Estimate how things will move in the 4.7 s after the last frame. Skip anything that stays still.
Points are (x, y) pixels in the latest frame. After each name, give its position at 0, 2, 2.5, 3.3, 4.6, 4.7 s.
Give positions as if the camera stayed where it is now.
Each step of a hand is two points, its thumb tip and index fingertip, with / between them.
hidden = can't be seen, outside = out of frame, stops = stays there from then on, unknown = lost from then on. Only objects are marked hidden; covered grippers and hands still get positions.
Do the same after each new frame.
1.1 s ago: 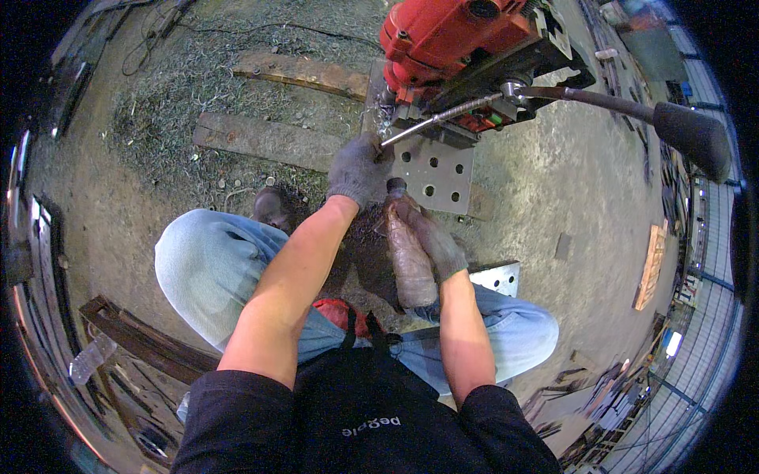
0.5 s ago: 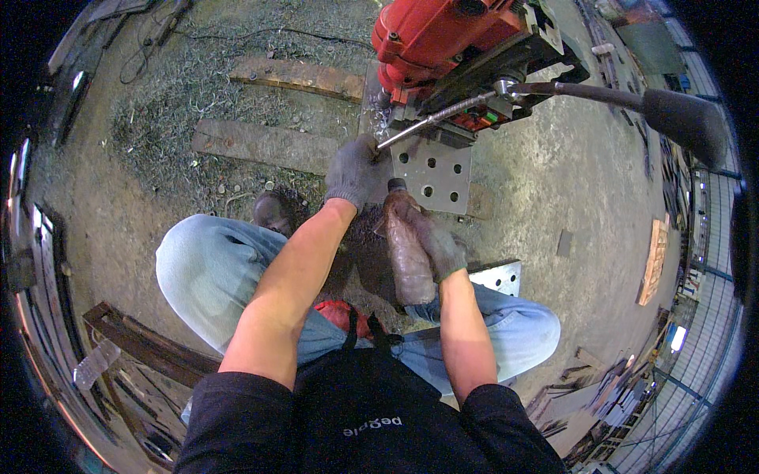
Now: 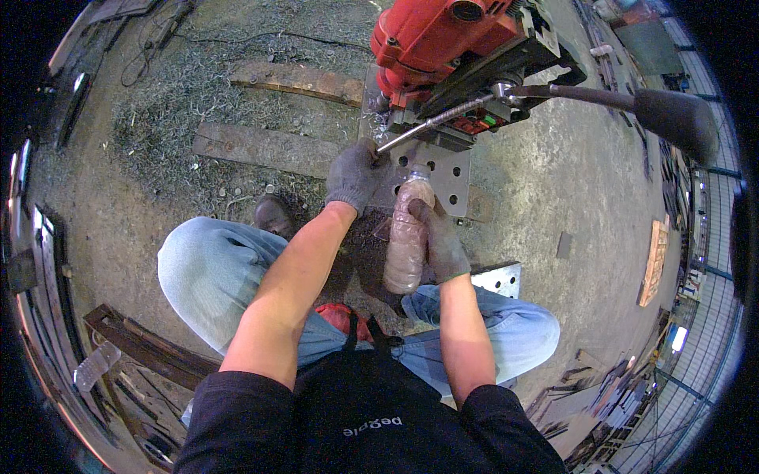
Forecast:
dirty plastic coolant bottle: (407, 237) (413, 252) (410, 243) (407, 237) (411, 251) (410, 251)

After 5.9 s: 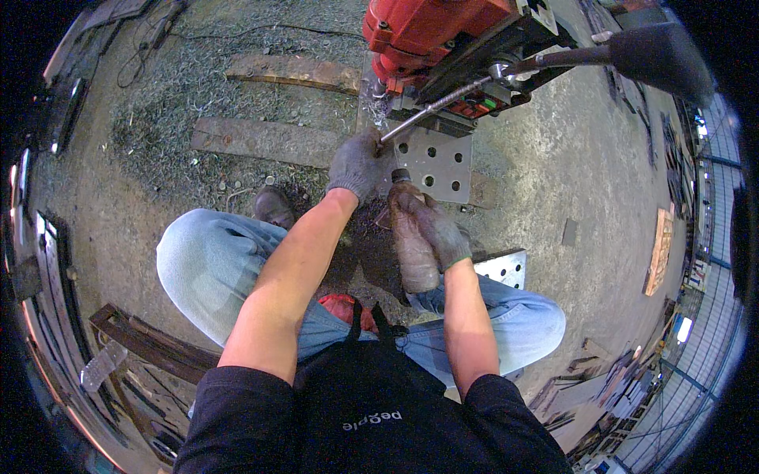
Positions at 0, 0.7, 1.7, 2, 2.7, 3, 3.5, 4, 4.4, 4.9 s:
dirty plastic coolant bottle: (412, 238) (410, 229) (409, 232) (411, 237) (411, 231) (413, 235) (416, 236) (414, 228) (413, 234) (408, 223)
right hand: (402, 198)/(412, 192) (410, 193)/(417, 186) (404, 195)/(416, 187) (402, 196)/(413, 190) (409, 193)/(411, 187) (406, 199)/(416, 190) (410, 194)/(414, 190) (415, 192)/(419, 184) (411, 194)/(417, 191) (408, 193)/(421, 178)

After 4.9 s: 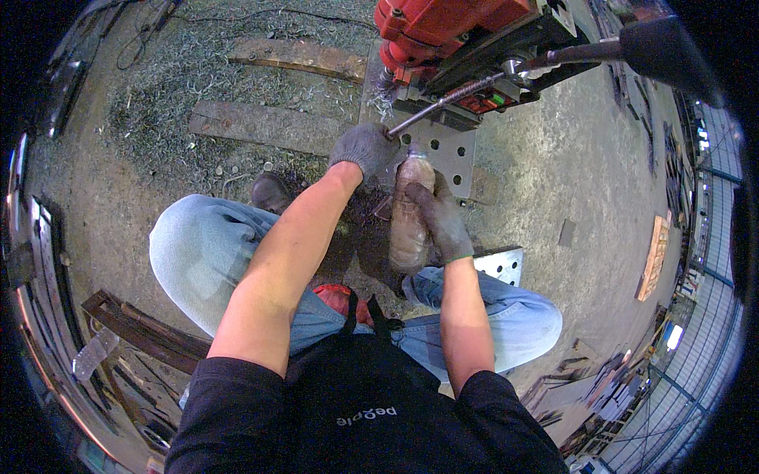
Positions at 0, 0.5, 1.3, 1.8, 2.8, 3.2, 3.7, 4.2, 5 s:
dirty plastic coolant bottle: (409, 216) (415, 227) (410, 230) (411, 230) (411, 214) (410, 231) (411, 229) (413, 217) (410, 231)
spoked drill feed handle with black grip: (514, 68) (509, 68) (496, 65) (490, 62) (491, 64) (489, 63) (487, 62) (515, 67) (523, 79)
left hand: (398, 142)/(385, 143) (401, 143)/(385, 145) (393, 140)/(379, 140) (389, 139)/(377, 140) (396, 139)/(378, 143) (399, 141)/(381, 144) (399, 140)/(381, 145) outside unknown
right hand: (411, 185)/(424, 171) (414, 188)/(417, 184) (407, 186)/(411, 180) (408, 187)/(412, 180) (416, 180)/(424, 169) (409, 186)/(421, 176) (410, 185)/(415, 174) (421, 177)/(420, 164) (404, 188)/(406, 182)

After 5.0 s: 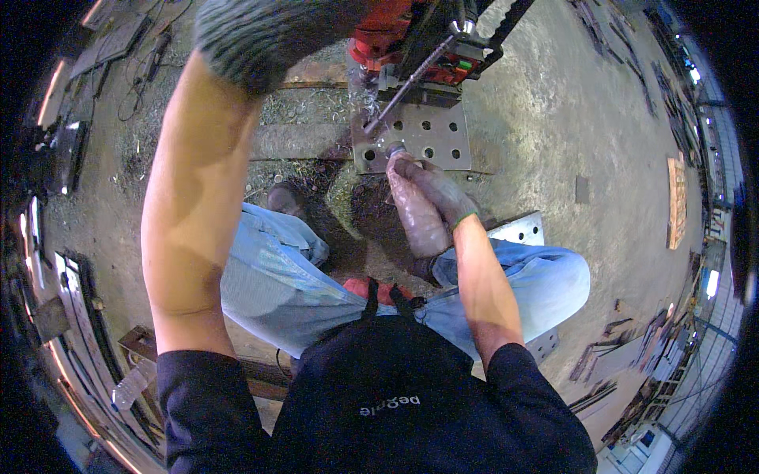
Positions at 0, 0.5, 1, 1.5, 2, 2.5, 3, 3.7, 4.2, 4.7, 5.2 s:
dirty plastic coolant bottle: (416, 207) (448, 199) (413, 194) (402, 198) (399, 195) (393, 197) (359, 175) (358, 180) (360, 179) (352, 180) (361, 174)
spoked drill feed handle with black grip: (460, 30) (455, 27) (464, 23) (478, 27) (481, 26) (476, 25) stops
right hand: (400, 167)/(404, 164) (421, 169)/(437, 158) (388, 160)/(396, 147) (390, 149)/(385, 158) (383, 148)/(384, 147) (386, 144)/(377, 152) (365, 114)/(349, 134) (361, 118)/(344, 132) (361, 123)/(346, 139) (351, 113)/(338, 129) (358, 122)/(348, 138)

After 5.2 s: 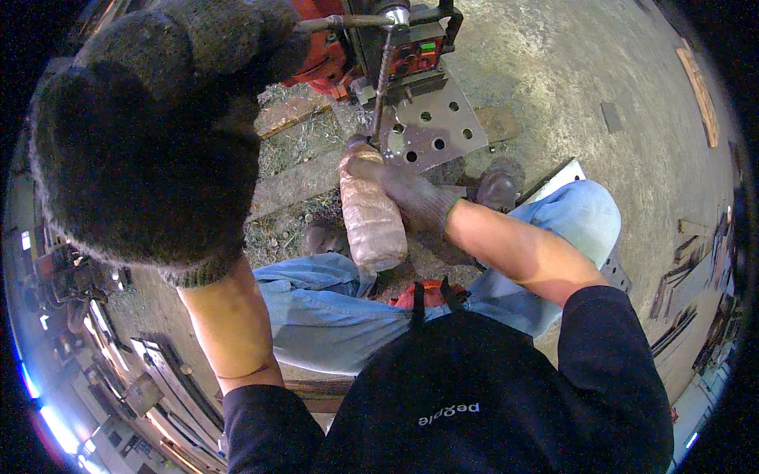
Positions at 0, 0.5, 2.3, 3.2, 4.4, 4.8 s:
dirty plastic coolant bottle: (371, 209) (360, 219) (377, 206) (389, 202) (448, 190) (390, 225)
spoked drill feed handle with black grip: (396, 19) (400, 20) (398, 20) (401, 24) (411, 31) (373, 128)
left hand: (236, 53)/(189, 51) (243, 53)/(194, 48) (249, 56)/(215, 47) (228, 67)/(192, 50) (276, 68)/(245, 45) (56, 101)/(160, 18)
right hand: (347, 161)/(347, 177) (335, 182)/(328, 175) (362, 166)/(355, 181) (360, 179)/(366, 186) (443, 175)/(440, 179) (379, 216)/(385, 221)

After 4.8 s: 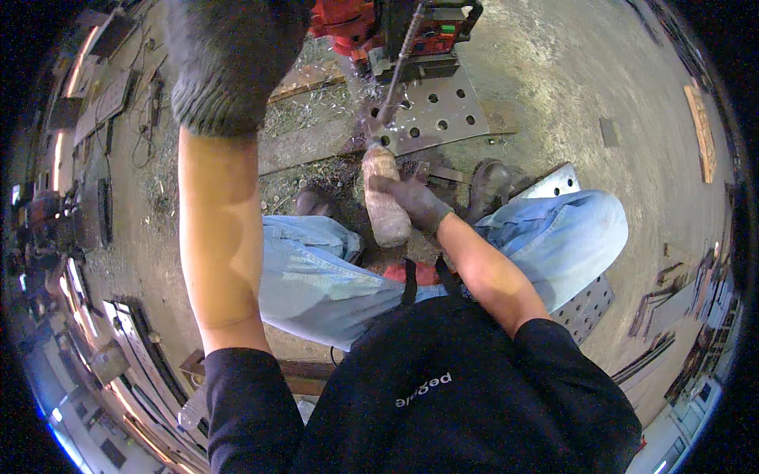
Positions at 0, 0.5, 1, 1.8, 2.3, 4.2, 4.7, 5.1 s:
dirty plastic coolant bottle: (384, 196) (374, 178) stops
spoked drill feed handle with black grip: (421, 7) outside outside (380, 2) (400, 27) hidden hidden hidden
right hand: (375, 184)/(379, 193) (368, 156)/(360, 167) (371, 154)/(366, 168) (372, 152)/(365, 164) (370, 151)/(363, 165) (365, 152)/(361, 165) (365, 154)/(362, 165) (363, 162)/(367, 161)

